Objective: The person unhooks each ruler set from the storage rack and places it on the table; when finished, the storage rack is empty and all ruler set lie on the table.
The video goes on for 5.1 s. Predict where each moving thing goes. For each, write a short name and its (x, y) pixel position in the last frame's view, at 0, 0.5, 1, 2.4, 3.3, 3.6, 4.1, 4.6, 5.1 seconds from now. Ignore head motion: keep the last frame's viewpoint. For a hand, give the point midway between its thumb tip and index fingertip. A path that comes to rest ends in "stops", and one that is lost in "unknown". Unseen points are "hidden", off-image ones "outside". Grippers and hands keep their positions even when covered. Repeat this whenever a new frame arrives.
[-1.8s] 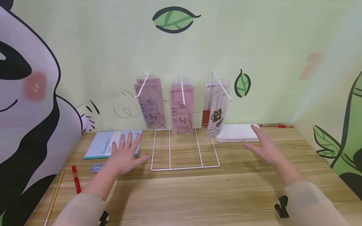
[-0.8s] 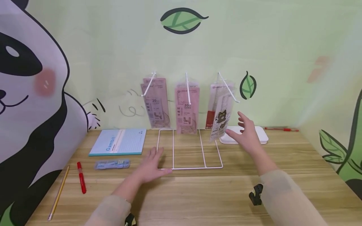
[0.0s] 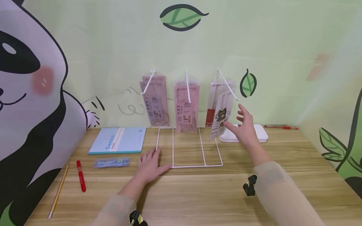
white ruler set with black cat print: (221, 116) (222, 116) (219, 118) (232, 127) (238, 133) (240, 134) (247, 135) (249, 133) (263, 132)
right hand: (226, 113) (221, 110) (221, 110) (232, 116) (238, 121) (240, 122) (245, 123) (249, 121) (262, 119)

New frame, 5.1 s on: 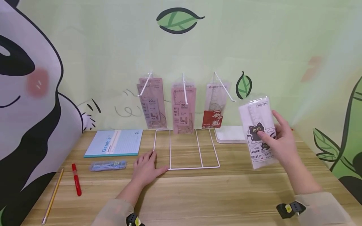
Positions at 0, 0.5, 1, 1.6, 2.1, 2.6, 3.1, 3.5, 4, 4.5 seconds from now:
white ruler set with black cat print: (259, 132) (279, 131) (293, 144) (291, 152) (289, 161) (290, 164) (289, 164) (291, 163) (292, 157) (294, 155)
right hand: (257, 120) (277, 119) (286, 129) (284, 136) (278, 146) (276, 152) (277, 155) (280, 161) (283, 155) (286, 153)

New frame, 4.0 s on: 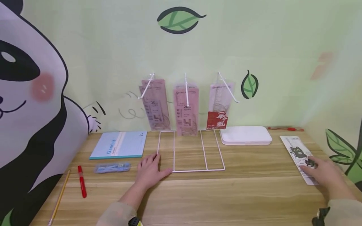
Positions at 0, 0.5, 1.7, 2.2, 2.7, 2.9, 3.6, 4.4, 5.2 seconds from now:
right hand: (293, 157) (296, 155) (241, 120) (222, 109) (225, 105) (224, 104) (222, 102) (219, 102) (222, 103)

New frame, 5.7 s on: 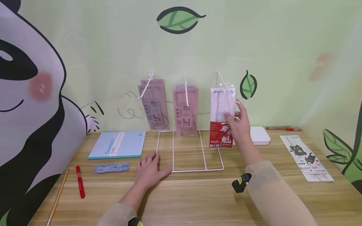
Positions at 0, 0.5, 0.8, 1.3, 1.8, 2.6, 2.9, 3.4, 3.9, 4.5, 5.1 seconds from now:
red and white ruler set: (222, 117) (226, 121) (228, 125) (233, 131) (238, 134) (244, 139) (246, 140) (249, 139) (258, 135) (271, 133) (276, 144)
right hand: (225, 106) (227, 110) (229, 113) (234, 117) (238, 119) (242, 122) (244, 123) (247, 122) (256, 117) (269, 116) (270, 126)

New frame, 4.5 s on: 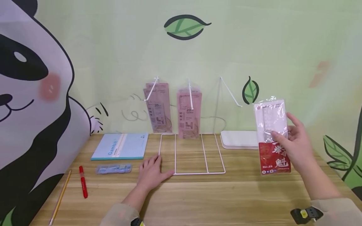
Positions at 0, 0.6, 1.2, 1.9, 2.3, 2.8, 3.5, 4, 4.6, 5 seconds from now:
red and white ruler set: (273, 137) (276, 148) (280, 162) (281, 171) (281, 174) (281, 177) (284, 182) stops
right hand: (271, 120) (271, 130) (271, 143) (269, 153) (269, 156) (267, 159) (269, 164) (268, 159) (243, 142) (224, 134)

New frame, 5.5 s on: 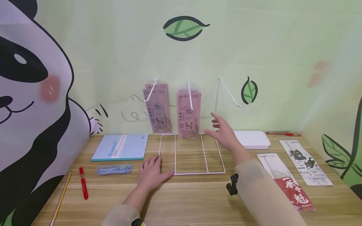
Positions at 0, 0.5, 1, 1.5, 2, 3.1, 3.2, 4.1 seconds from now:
pink ruler set: (189, 115) (189, 115) (189, 117) (189, 120) (194, 126) (201, 135) (202, 137) (207, 143)
right hand: (204, 121) (196, 110) (195, 108) (196, 109) (199, 112) (205, 121) (206, 122) (212, 128)

